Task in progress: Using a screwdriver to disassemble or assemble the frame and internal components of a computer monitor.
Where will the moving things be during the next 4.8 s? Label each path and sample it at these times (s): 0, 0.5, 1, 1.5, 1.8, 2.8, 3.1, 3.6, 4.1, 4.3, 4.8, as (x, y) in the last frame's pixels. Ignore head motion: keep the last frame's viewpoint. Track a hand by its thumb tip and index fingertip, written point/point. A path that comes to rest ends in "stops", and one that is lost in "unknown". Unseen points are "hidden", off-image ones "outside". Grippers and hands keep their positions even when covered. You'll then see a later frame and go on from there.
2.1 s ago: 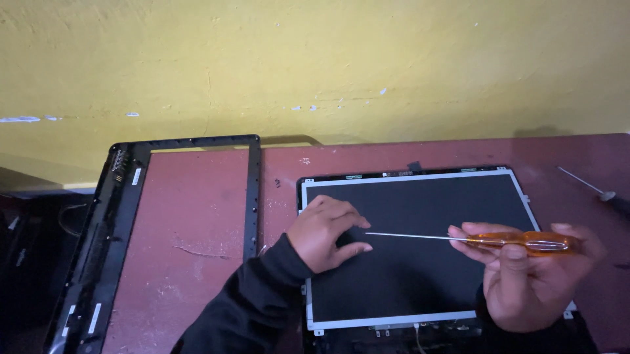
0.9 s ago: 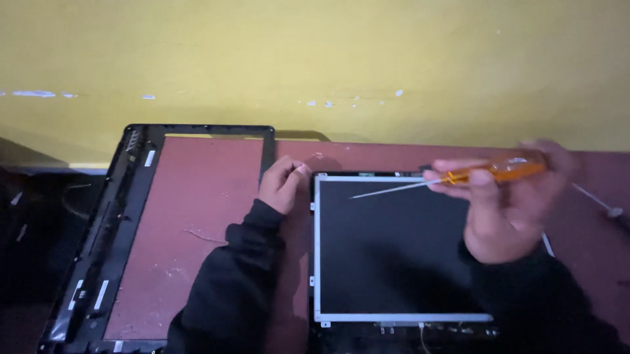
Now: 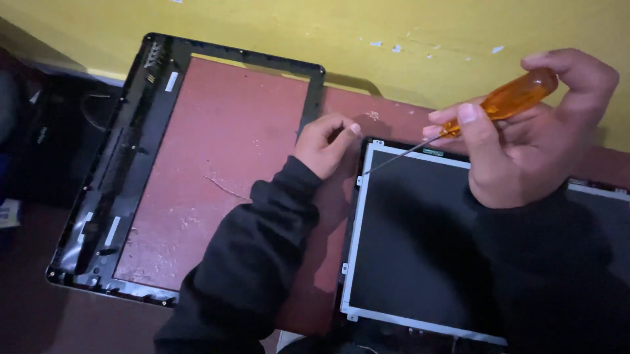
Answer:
orange-handled screwdriver: (453, 128) (445, 135) (444, 136) (439, 136) (447, 128) (399, 139) (392, 134) (384, 137) (384, 147) (379, 139) (374, 138)
left hand: (357, 125)/(357, 138) (359, 127)/(359, 134) (362, 129)/(362, 136) (364, 128)/(363, 136) (361, 131)/(362, 138) (379, 182)/(375, 172) (378, 183)/(382, 171) (368, 180)/(372, 173) (364, 178)/(362, 177) (365, 179)/(368, 176) (368, 177)/(363, 173)
right hand: (475, 96)/(536, 67) (461, 107)/(515, 72) (456, 110)/(511, 78) (451, 113)/(502, 82) (422, 132)/(461, 89) (377, 156)/(371, 146) (377, 154)/(377, 155) (360, 154)/(371, 160) (365, 163)/(372, 157) (362, 158)/(366, 162) (366, 154)/(363, 161)

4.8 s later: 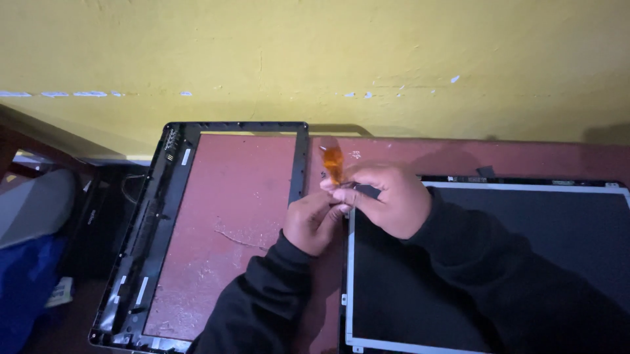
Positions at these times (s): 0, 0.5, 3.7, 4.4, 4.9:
orange-handled screwdriver: (336, 174) (341, 175) outside outside outside
left hand: (350, 208)/(346, 205) (350, 207)/(351, 204) outside outside outside
right hand: (331, 188)/(331, 194) (339, 187)/(346, 191) outside outside outside

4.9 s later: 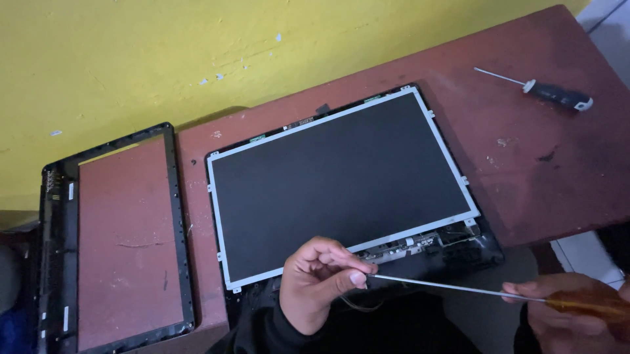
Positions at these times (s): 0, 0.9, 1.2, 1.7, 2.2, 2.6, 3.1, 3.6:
orange-handled screwdriver: (553, 302) (527, 277) (518, 261) (512, 258) (507, 256) stops
left hand: (363, 276)/(349, 259) (358, 273)/(346, 269) (362, 280)/(354, 273) (361, 278)/(350, 269) (361, 276)/(352, 264) (366, 279)/(352, 261) (366, 276)/(358, 259) (369, 276)/(359, 259)
right hand: (512, 281)/(591, 318) (579, 283)/(573, 267) (544, 268)/(550, 236) (537, 262)/(543, 238) (532, 259)/(537, 239) stops

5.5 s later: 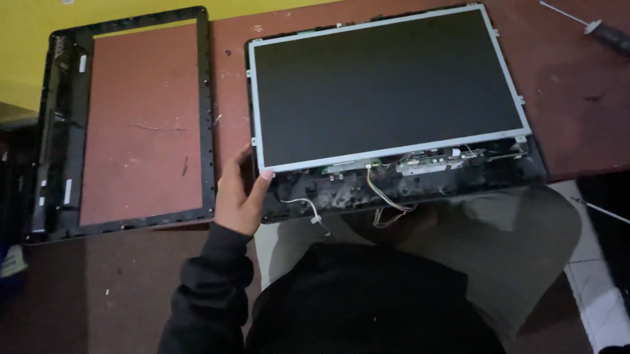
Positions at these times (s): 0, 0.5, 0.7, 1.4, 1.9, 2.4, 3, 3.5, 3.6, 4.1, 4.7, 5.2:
orange-handled screwdriver: hidden hidden hidden (498, 129) (447, 107) (457, 71) outside outside outside outside outside outside
tiny dark screw: hidden hidden hidden hidden (334, 152) (340, 115) hidden hidden hidden hidden hidden hidden
left hand: (270, 172)/(248, 143) (269, 173)/(252, 141) (263, 172)/(246, 142) (348, 170)/(339, 141) (268, 119)/(271, 113) (236, 78)/(237, 78) (265, 62)/(243, 54) (266, 63)/(249, 55) (266, 64)/(249, 54) (266, 62)/(248, 51) (268, 25)/(266, 19) (265, 25)/(263, 17)

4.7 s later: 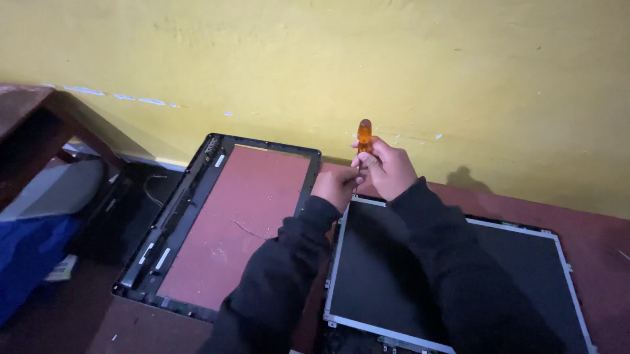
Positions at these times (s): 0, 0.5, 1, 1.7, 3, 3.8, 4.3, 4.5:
orange-handled screwdriver: (363, 149) (375, 149) (360, 138) (378, 144) (426, 146) (526, 152) (483, 177) (485, 176)
left hand: (367, 182)/(366, 177) (364, 180)/(364, 175) (366, 179)/(358, 175) (370, 183)/(369, 173) (359, 191)/(358, 187) (349, 193)/(347, 188) (345, 188)/(346, 188) (349, 187)/(350, 187)
right hand: (357, 152)/(355, 146) (356, 149)/(380, 129) (351, 149)/(353, 127) (359, 162)/(357, 157) (408, 161)/(404, 152) (485, 163)/(484, 155) (457, 175)/(456, 173) (458, 175)/(457, 171)

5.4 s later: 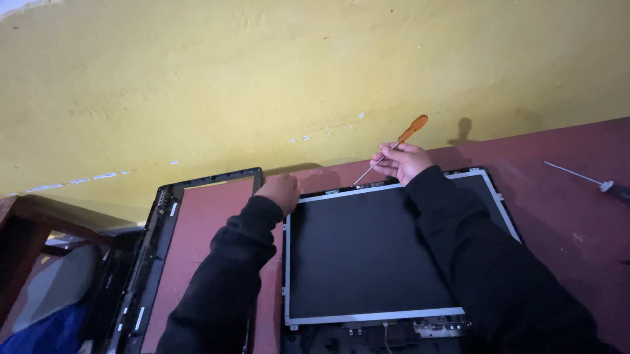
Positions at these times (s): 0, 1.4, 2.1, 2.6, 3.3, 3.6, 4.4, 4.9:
orange-handled screwdriver: (403, 139) (528, 117) (531, 120) (534, 120) (522, 119) (512, 113) (499, 112) (508, 112)
left hand: (299, 192)/(292, 193) (459, 189)/(450, 169) (460, 194)/(451, 176) (459, 193)/(451, 176) (460, 193)/(451, 177) (483, 168)/(483, 158) (487, 165)/(484, 159) (495, 163)/(491, 158)
right hand: (382, 149)/(380, 146) (505, 132)/(505, 134) (506, 135)/(501, 136) (508, 136)/(503, 137) (498, 137)/(495, 138) (490, 135)/(490, 128) (502, 116)/(495, 103) (498, 118)/(513, 90)

